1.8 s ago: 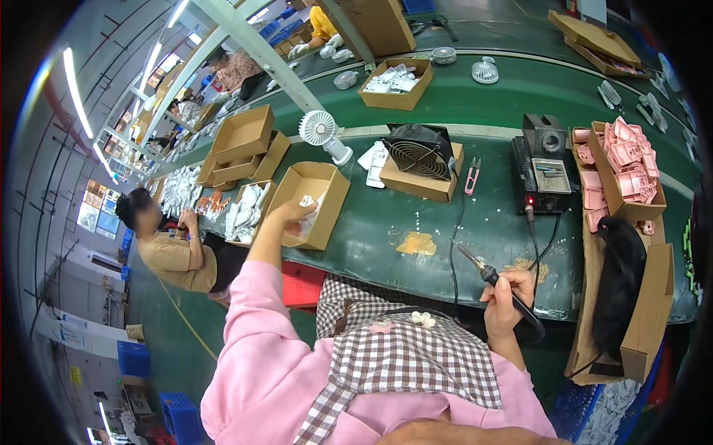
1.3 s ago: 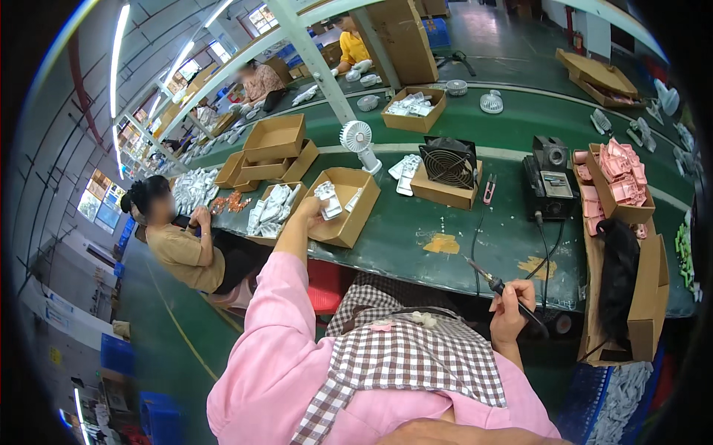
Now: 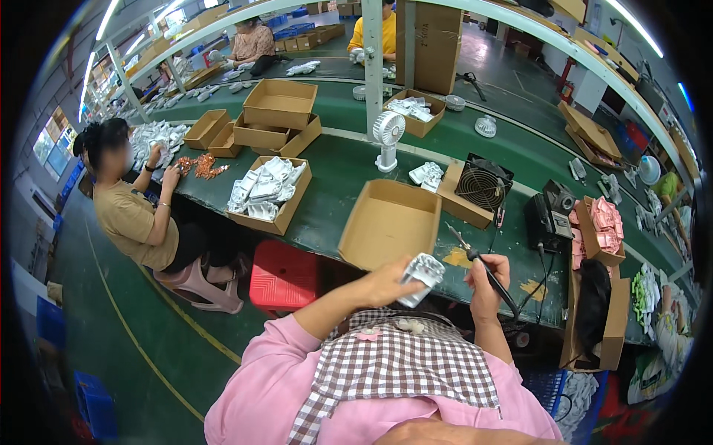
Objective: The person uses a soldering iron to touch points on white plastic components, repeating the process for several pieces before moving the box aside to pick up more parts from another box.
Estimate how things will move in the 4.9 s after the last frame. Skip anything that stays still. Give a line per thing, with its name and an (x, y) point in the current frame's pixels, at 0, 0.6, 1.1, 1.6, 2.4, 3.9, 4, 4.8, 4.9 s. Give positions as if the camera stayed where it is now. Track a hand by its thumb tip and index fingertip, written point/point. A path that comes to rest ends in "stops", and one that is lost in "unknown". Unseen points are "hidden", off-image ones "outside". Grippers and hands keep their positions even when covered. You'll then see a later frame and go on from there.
soldering iron: (479, 260) (432, 265) (465, 287) (480, 294) (491, 269) (483, 261) (484, 262) (487, 262) (483, 266)
shallow cardboard tray: (391, 226) (438, 270) stops
cardboard box heaped with white parts: (269, 192) (269, 196) (308, 211) (358, 214) (363, 210) (362, 211) (363, 210) (354, 211) (351, 208)
stack of white plastic housings: (420, 278) (225, 179) (261, 200) (306, 211) (330, 222) (312, 238) (313, 239) (328, 267) (337, 266)
left hand: (422, 286)/(419, 268) (228, 175)/(233, 175) (262, 198)/(267, 194) (309, 205)/(312, 201) (315, 218)/(330, 206) (303, 236)/(325, 223) (304, 238)/(327, 226) (333, 274)/(336, 244) (340, 271)/(340, 242)
right hand: (475, 263)/(482, 260) (428, 269)/(436, 264) (464, 292)/(472, 285) (482, 297)/(489, 291) (499, 269)/(500, 268) (495, 258)/(492, 259) (495, 258)/(492, 259) (494, 263)/(494, 260) (487, 269)/(490, 264)

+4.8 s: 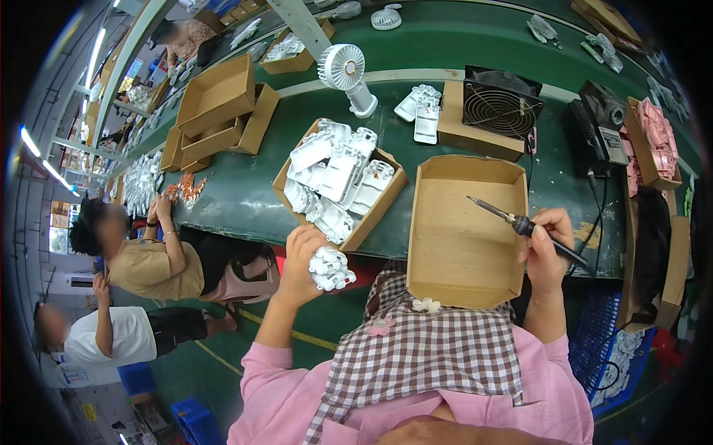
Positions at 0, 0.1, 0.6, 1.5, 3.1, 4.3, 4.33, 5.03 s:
soldering iron: (527, 228) (521, 234) (516, 241) (519, 212) (504, 206) (515, 211) (517, 211) (503, 209)
cardboard box heaped with white parts: (340, 185) (335, 183) (330, 164) stops
stack of white plastic housings: (330, 269) (339, 265) (368, 217) (439, 169) (438, 168) (442, 170) (443, 170) (437, 170)
left hand: (340, 271)/(328, 242) (346, 265)/(331, 238) (374, 224)/(352, 199) (459, 185)/(440, 154) (459, 181)/(438, 155) (463, 186)/(440, 156) (464, 186)/(440, 156) (444, 174)/(430, 155)
right hand: (536, 231)/(536, 223) (528, 240)/(531, 228) (521, 248)/(530, 230) (525, 215)/(534, 212) (507, 204)/(517, 211) (517, 208)/(524, 214) (520, 210)/(527, 215) (511, 202)/(515, 216)

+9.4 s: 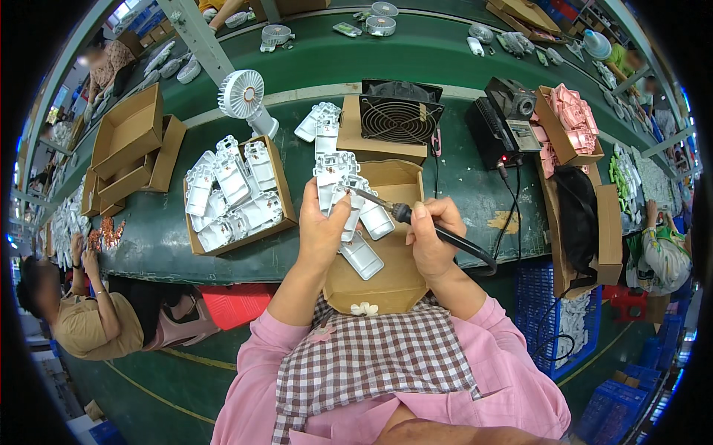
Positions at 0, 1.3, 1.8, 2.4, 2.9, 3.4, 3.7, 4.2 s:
stack of white plastic housings: (340, 189) (349, 195) (352, 197) (354, 199) (353, 201) (345, 197) stops
left hand: (348, 197)/(339, 178) (344, 191)/(349, 182) (347, 195)/(352, 185) stops

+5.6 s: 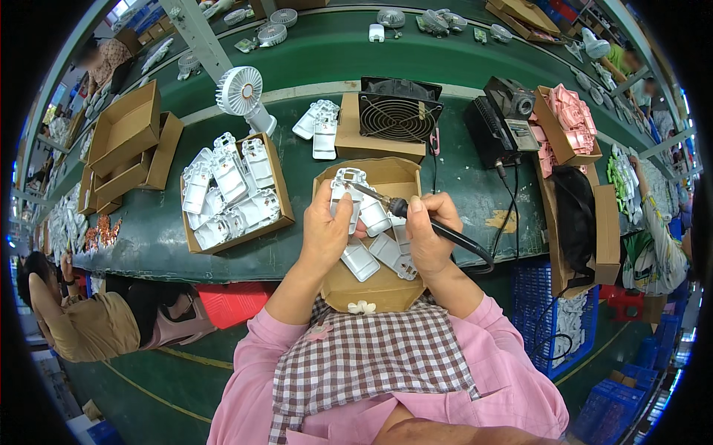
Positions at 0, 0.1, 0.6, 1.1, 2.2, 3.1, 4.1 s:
soldering iron: (403, 209) (402, 209) (400, 210) (409, 209) (421, 203) (426, 198) (421, 207)
stack of white plastic housings: (348, 196) (348, 196) (348, 196) (347, 196) (375, 245) stops
stack of white plastic housings: hidden hidden hidden hidden (227, 160) (235, 153) (241, 154)
left hand: (348, 195)/(354, 190) (347, 195)/(354, 190) (348, 195)/(355, 190) (348, 195)/(355, 190) (240, 166)/(214, 172) (249, 156)/(223, 156) (244, 171)/(226, 161)
right hand: (410, 202)/(414, 213) (409, 203)/(413, 213) (407, 204)/(412, 213) (417, 203)/(422, 212) (430, 194)/(432, 203) (439, 186)/(438, 197) (434, 194)/(435, 203)

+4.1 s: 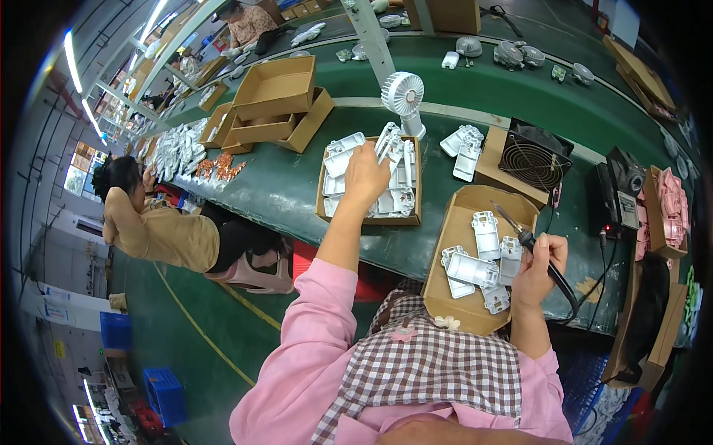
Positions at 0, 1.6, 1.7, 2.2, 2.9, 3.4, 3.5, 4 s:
soldering iron: (530, 244) (544, 243) (548, 243) (553, 243) (558, 255) (543, 261) (537, 262) (523, 252)
stack of white plastic housings: (388, 145) (363, 152) (369, 161) (406, 207) (481, 209) (477, 206) (472, 206) (471, 209)
left hand: (387, 160)/(372, 146) (372, 168)/(363, 146) (377, 177)/(376, 153) (411, 214)/(425, 195) (490, 224)/(480, 196) (486, 223)/(477, 200) stops
right hand: (544, 236)/(542, 244) (556, 234)/(552, 242) (562, 237)/(556, 243) (569, 241)/(560, 245) (577, 260)/(566, 260) (553, 256)/(553, 265) (548, 254)/(549, 263) (530, 247)/(535, 257)

